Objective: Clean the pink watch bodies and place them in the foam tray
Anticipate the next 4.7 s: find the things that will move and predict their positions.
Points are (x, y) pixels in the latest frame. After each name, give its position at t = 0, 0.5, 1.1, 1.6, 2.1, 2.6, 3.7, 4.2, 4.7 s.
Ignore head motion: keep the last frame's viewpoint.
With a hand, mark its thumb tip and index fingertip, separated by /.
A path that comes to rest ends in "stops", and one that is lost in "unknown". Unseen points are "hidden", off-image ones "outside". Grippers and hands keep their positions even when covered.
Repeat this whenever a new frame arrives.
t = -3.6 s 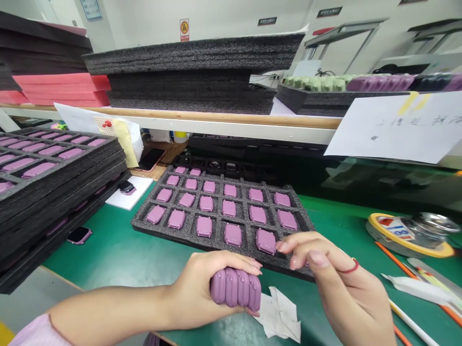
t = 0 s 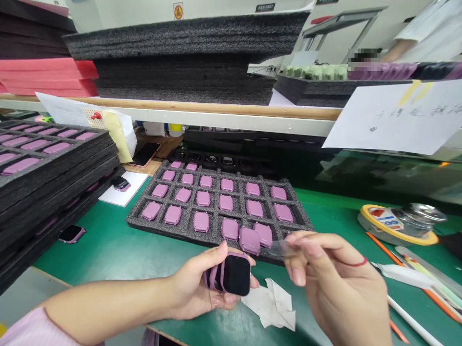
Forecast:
pink watch body: (236, 275) (235, 276) (235, 277) (248, 263) (252, 239) stops
pink watch body: (217, 276) (216, 276) (221, 278) (221, 270) (225, 271) (233, 269) (237, 275) (240, 286) (266, 244)
pink watch body: (208, 277) (207, 277) (211, 272) (210, 269) (210, 275) (216, 274) (217, 276) (217, 264) (218, 263)
left hand: (230, 241)/(250, 264) (229, 241)/(251, 271) (234, 249)/(242, 277) (234, 244)/(239, 267) (230, 239)/(242, 266) (228, 237)/(240, 261) (229, 238)/(250, 265) (239, 254)/(237, 271) (252, 267)/(237, 268)
right hand: (302, 237)/(297, 249) (272, 296)/(256, 286) (228, 304)/(233, 255) (249, 268)/(246, 239) (257, 256)/(258, 224) (244, 275)/(242, 284) unknown

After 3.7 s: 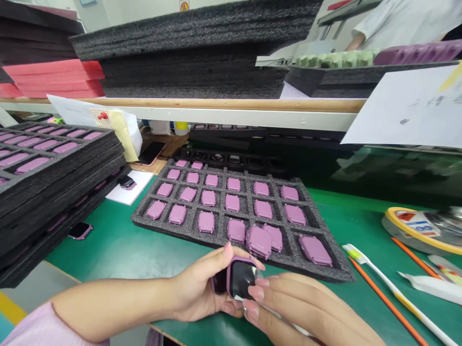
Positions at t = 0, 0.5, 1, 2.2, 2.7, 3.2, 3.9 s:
pink watch body: (243, 280) (245, 292) (274, 248) (263, 237) stops
pink watch body: (221, 280) (222, 267) (222, 266) (239, 280) stops
left hand: (234, 241)/(256, 269) (245, 258)/(242, 275) (259, 273)/(243, 272) (235, 238)/(260, 277) (234, 236)/(257, 278) (235, 239)/(251, 273) (233, 234)/(249, 278)

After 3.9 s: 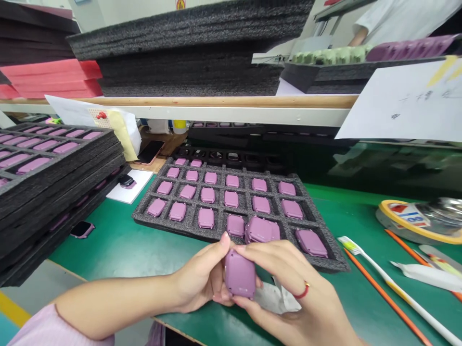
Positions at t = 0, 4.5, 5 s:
right hand: (242, 282)/(242, 249) (238, 154)/(240, 150) (221, 155)/(223, 152)

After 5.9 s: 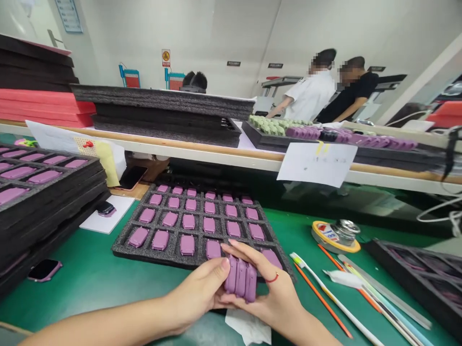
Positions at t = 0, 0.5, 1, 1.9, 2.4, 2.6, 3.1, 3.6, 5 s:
stack of pink watch bodies: (240, 278) (250, 284) (245, 286) (237, 294) (239, 304) (241, 292) (241, 290) (238, 292) (241, 298)
left hand: (233, 259)/(244, 270) (245, 270)/(253, 281) (254, 333)/(254, 284) (261, 324)/(250, 285) (253, 314)/(260, 293) (258, 345)/(239, 249) (259, 327)/(251, 282) (249, 293)/(244, 277) (262, 330)/(252, 283)
right hand: (224, 288)/(230, 244) (229, 292)/(238, 242) (227, 298)/(236, 241) (242, 322)/(241, 246) (238, 321)/(226, 242) (226, 310)/(239, 238) (226, 305)/(242, 242) (227, 296)/(230, 256) (228, 313)/(235, 255)

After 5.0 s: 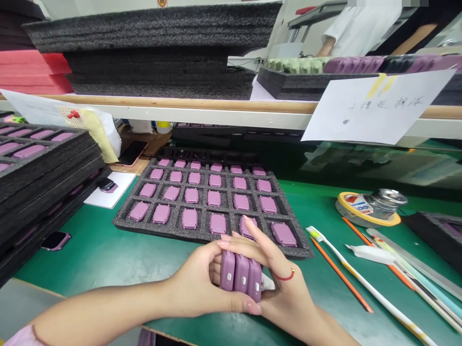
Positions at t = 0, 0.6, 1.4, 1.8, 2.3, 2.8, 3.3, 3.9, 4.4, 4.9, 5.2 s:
stack of pink watch bodies: (241, 275) (226, 259) (222, 267) (226, 269) (220, 264) (223, 265) (226, 266) (225, 266) (229, 275) (230, 280) (226, 277)
white cleaning cloth: (267, 284) (267, 284) (388, 191) (356, 182) (226, 255) (230, 257) (248, 247) (255, 263) (248, 277) stops
left hand: (264, 310)/(255, 259) (249, 289)/(234, 245) (237, 294)/(233, 260) (242, 302)/(235, 262) (243, 288)/(233, 261) (244, 290)/(233, 261) (247, 301)/(234, 261) (249, 299)/(234, 252) (254, 295)/(257, 268) (257, 314)/(250, 267) (253, 309)/(247, 265)
right hand: (225, 288)/(234, 231) (236, 284)/(237, 227) (396, 179)/(398, 181) (347, 181)/(346, 187) (231, 258)/(230, 263) (234, 258)/(232, 264) (246, 239)/(246, 244) (246, 272)/(238, 245) (220, 283)/(214, 251) (237, 320)/(242, 233) (264, 242)/(231, 220)

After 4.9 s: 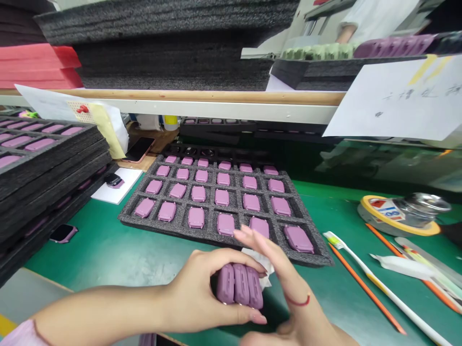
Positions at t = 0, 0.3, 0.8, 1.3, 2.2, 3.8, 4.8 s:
stack of pink watch bodies: (239, 285) (235, 282) (240, 289) (228, 273) (230, 275) (228, 276) (220, 273)
pink watch body: hidden hidden hidden (241, 275) (241, 275) (241, 276) (262, 235)
left hand: (270, 327)/(262, 272) (265, 320)/(259, 270) (260, 313)/(268, 263) (244, 250)/(257, 267) (236, 243)/(254, 278) (234, 246)/(252, 265) (238, 251)/(237, 270)
right hand: (248, 332)/(255, 235) (280, 247)/(240, 220) (224, 302)/(234, 219) (229, 288)/(234, 246) (247, 284)/(252, 291) (248, 302)/(237, 285) (254, 240)/(258, 216)

